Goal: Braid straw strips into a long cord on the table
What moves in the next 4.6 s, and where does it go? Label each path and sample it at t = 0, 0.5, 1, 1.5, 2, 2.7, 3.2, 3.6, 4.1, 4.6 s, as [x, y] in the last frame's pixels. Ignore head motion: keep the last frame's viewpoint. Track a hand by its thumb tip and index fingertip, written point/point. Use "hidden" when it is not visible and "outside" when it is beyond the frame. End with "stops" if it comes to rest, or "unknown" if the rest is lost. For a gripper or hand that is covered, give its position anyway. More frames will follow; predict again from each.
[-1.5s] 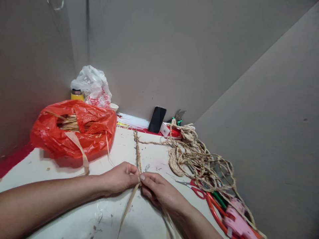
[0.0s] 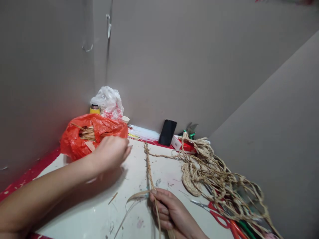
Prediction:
thin straw strip: [121, 161] [119, 163] [110, 152] [130, 210] [121, 212] hidden hidden hidden hidden hidden
left hand: [129, 148]/[123, 155] [119, 147]/[116, 149] [119, 135]/[117, 139] [152, 195]/[150, 195] [157, 196]/[151, 188] [148, 192]/[147, 194] [148, 193]/[149, 199] [150, 192]/[150, 199] [154, 195]/[148, 197] [152, 194]/[148, 196]
right hand: [152, 191]/[154, 201] [153, 189]/[154, 200] [154, 188]/[154, 199] [154, 186]/[155, 197] [155, 186]/[156, 198] [153, 187]/[156, 201] [152, 187]/[153, 201] [150, 188]/[151, 202] [151, 196]/[152, 208] [154, 194]/[153, 203]

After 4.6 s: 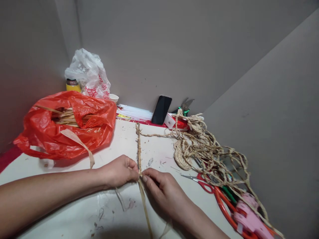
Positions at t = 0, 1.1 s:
right hand: [144, 177]/[143, 184] [133, 204]/[136, 211]

